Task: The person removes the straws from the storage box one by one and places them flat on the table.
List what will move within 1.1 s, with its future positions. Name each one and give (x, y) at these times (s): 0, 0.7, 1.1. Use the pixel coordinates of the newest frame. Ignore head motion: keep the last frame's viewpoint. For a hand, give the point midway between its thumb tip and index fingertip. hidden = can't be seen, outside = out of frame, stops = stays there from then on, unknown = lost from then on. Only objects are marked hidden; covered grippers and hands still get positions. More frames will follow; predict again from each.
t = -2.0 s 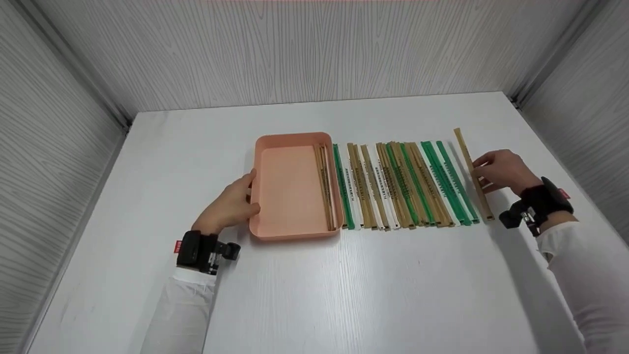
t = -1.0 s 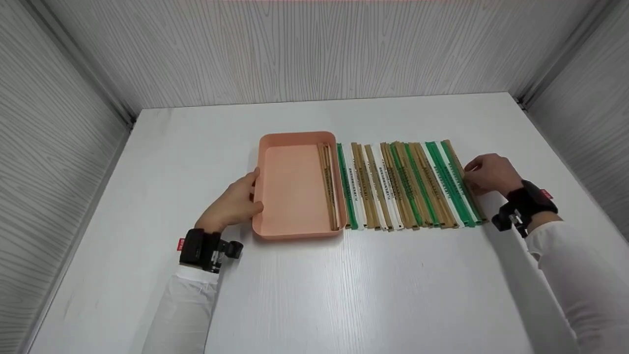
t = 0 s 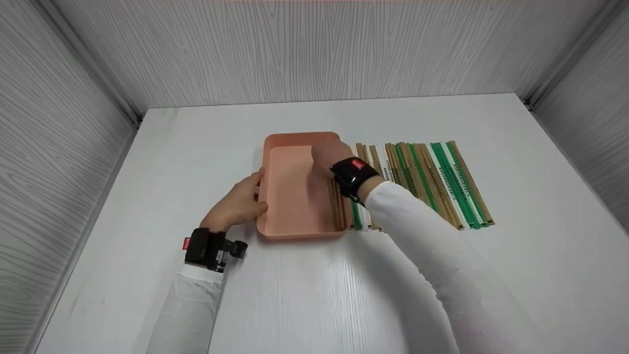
brown paper-wrapped straw: (331, 190) (313, 182) (315, 160)
right hand: (317, 158) (303, 172) (305, 146)

